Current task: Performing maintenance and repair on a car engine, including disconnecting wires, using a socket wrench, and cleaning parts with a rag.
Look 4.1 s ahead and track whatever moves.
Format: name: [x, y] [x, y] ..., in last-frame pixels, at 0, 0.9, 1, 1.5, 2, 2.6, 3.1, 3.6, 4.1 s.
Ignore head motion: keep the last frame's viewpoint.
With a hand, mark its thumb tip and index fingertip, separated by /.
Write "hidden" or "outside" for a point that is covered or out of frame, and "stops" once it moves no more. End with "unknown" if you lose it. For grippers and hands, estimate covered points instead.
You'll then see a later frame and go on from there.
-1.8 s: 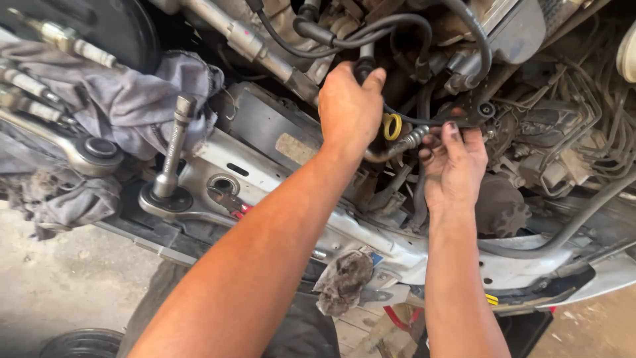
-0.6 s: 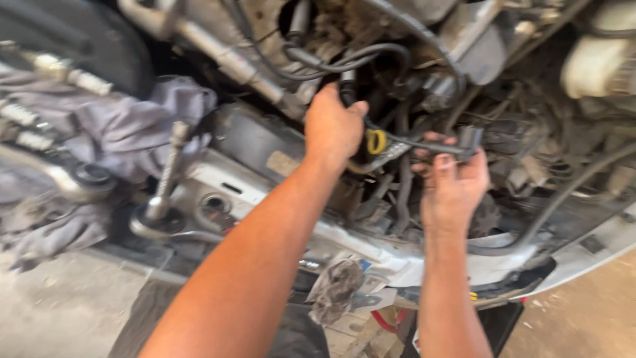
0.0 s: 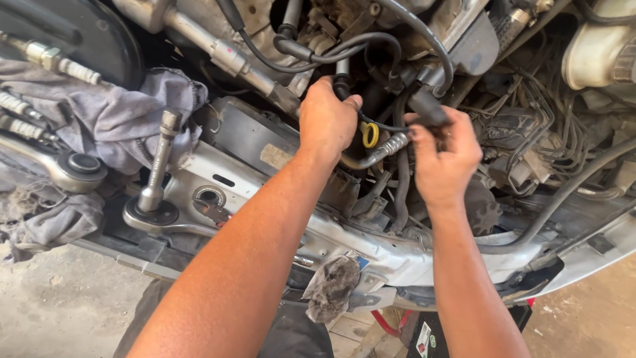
short black spark plug wire: [386, 127] [390, 132] [390, 132] [381, 131] [388, 111] [380, 120] stops
left hand: [348, 95]/[337, 92] [342, 110]/[332, 89] [324, 117]/[328, 96] [253, 219]/[264, 200] [226, 239]/[240, 228] [129, 142]/[134, 117] [114, 10]/outside [190, 67]/[182, 14] [166, 54]/[182, 35]
right hand: [408, 123]/[427, 115] [403, 145]/[393, 143] [363, 146]/[342, 141] [337, 84]/[334, 84] [326, 80]/[325, 95] [334, 86]/[331, 91] [326, 90]/[326, 91] [328, 83]/[328, 93] [333, 82]/[330, 89]

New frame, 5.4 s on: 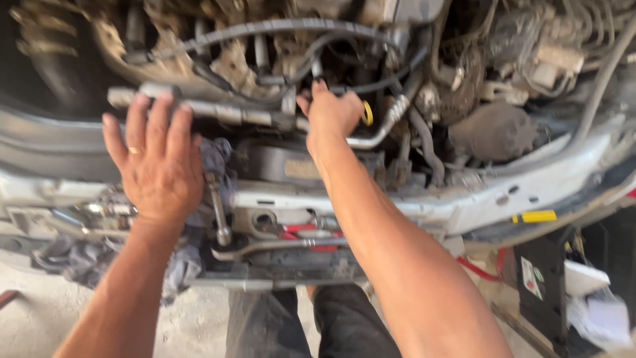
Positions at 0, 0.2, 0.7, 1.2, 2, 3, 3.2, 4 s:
short black spark plug wire: [370, 87] [371, 85] [372, 81] [373, 87] [390, 71] [377, 56] [380, 52] [380, 42]
left hand: [198, 134]/[186, 106] [195, 129]/[184, 104] [187, 128]/[181, 101] [182, 132]/[182, 111] [380, 91]/[373, 81] [356, 86]/[356, 73] [369, 83]/[358, 63] [369, 68]/[370, 71]
right hand: [315, 82]/[323, 87] [318, 79]/[324, 90] [321, 76]/[325, 85] [443, 63]/[419, 72] [414, 58]/[396, 64] [396, 54]/[387, 67] [397, 60]/[387, 69] [385, 56]/[382, 63]

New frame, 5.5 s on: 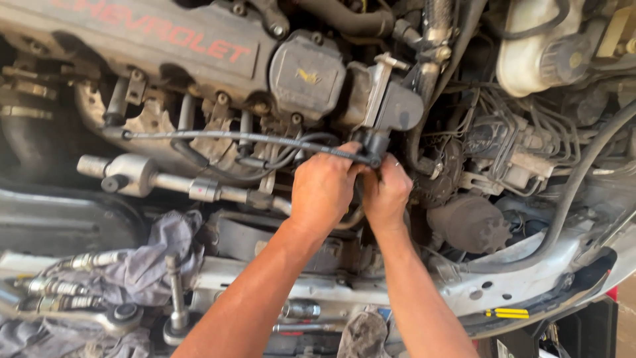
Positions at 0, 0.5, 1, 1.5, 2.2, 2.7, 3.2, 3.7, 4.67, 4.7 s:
left hand: [359, 170]/[355, 150] [354, 168]/[357, 152] [355, 170]/[360, 149] [347, 161]/[359, 152] [349, 170]/[354, 154] [339, 205]/[331, 160] [287, 212]/[296, 185] [297, 201]/[296, 180] [274, 221]/[285, 190] [268, 227]/[282, 200]
right hand: [365, 162]/[374, 170] [361, 165]/[368, 173] [369, 153]/[374, 153] [376, 166]/[375, 154] [369, 158]/[374, 149] [393, 176]/[404, 158] [420, 268]/[419, 256] [318, 193]/[332, 179] [313, 236]/[325, 204] [302, 242]/[318, 206]

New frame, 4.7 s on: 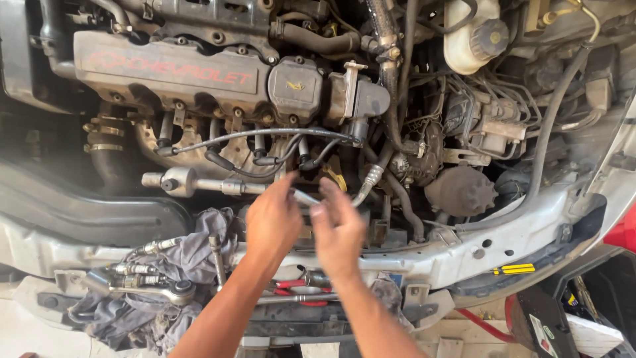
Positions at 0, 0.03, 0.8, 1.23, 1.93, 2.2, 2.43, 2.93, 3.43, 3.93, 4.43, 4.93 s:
small dirty gray rag: [388, 298] [388, 298] [388, 298] [388, 298] [388, 298] [388, 298] [388, 298] [382, 310] [390, 342] [359, 342] [324, 268] [319, 223]
left hand: [287, 201]/[293, 177] [283, 205]/[291, 184] [275, 220]/[271, 209] [282, 222]/[272, 207] [274, 218]/[271, 207] [262, 189]/[267, 184] [262, 180]/[275, 152] [322, 356]/[324, 338] outside/[399, 341] outside [306, 289]/[315, 284] [311, 230]/[294, 234]
right hand: [316, 203]/[322, 178] [308, 208]/[318, 181] [332, 177]/[306, 170] [309, 151]/[304, 156] [324, 191]/[307, 186] [352, 248]/[349, 237] [362, 250]/[354, 242] [383, 337]/[401, 311] outside/[387, 347] outside [379, 301]/[375, 293] [357, 152]/[365, 147]

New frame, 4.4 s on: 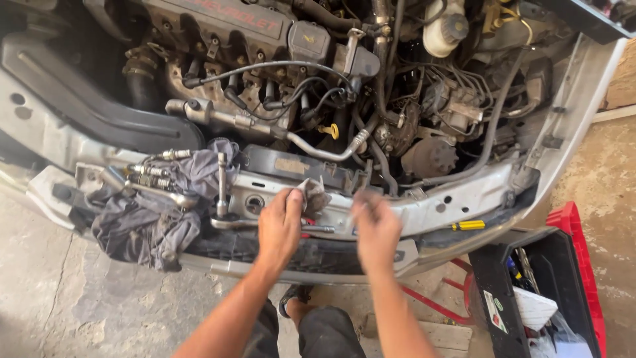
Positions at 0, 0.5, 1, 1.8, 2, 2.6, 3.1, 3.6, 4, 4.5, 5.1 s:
small dirty gray rag: [312, 195] [305, 154] [303, 154] [344, 217] [336, 223] [325, 219] [333, 227] stops
left hand: [298, 192]/[304, 198] [305, 161]/[289, 168] [304, 158]/[288, 165] [329, 220]/[339, 206] [310, 243]/[308, 232] [288, 235]/[291, 225] [312, 225]/[315, 214] [330, 214]/[320, 225] [279, 232]/[283, 207] [222, 250]/[196, 225] [133, 272]/[67, 271]
right hand: [357, 206]/[354, 203] [349, 115]/[356, 111] [357, 109]/[372, 98] [343, 233]/[349, 210] [346, 225]/[352, 205] [322, 212]/[324, 207] [392, 170]/[391, 173] [353, 177]/[347, 172] [312, 187]/[306, 173] [243, 224]/[243, 186] [176, 270]/[165, 208]

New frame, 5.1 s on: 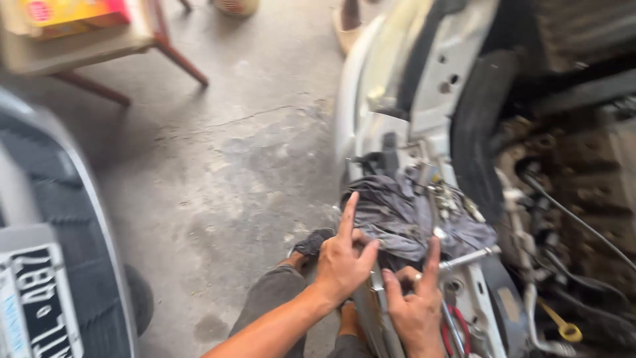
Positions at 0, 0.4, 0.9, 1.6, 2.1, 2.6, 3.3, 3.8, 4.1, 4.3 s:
left hand: [375, 244]/[352, 194] [408, 280]/[407, 235] [434, 310]/[450, 272] [429, 287]/[439, 247] [368, 253]/[366, 213] [364, 250]/[367, 221] [415, 312]/[422, 287] outside outside outside
right hand: [389, 275]/[440, 241] [420, 290]/[472, 273] [449, 324]/[502, 319] [428, 303]/[475, 292] [378, 265]/[402, 233] [373, 266]/[395, 232] [436, 333]/[450, 311] outside outside outside

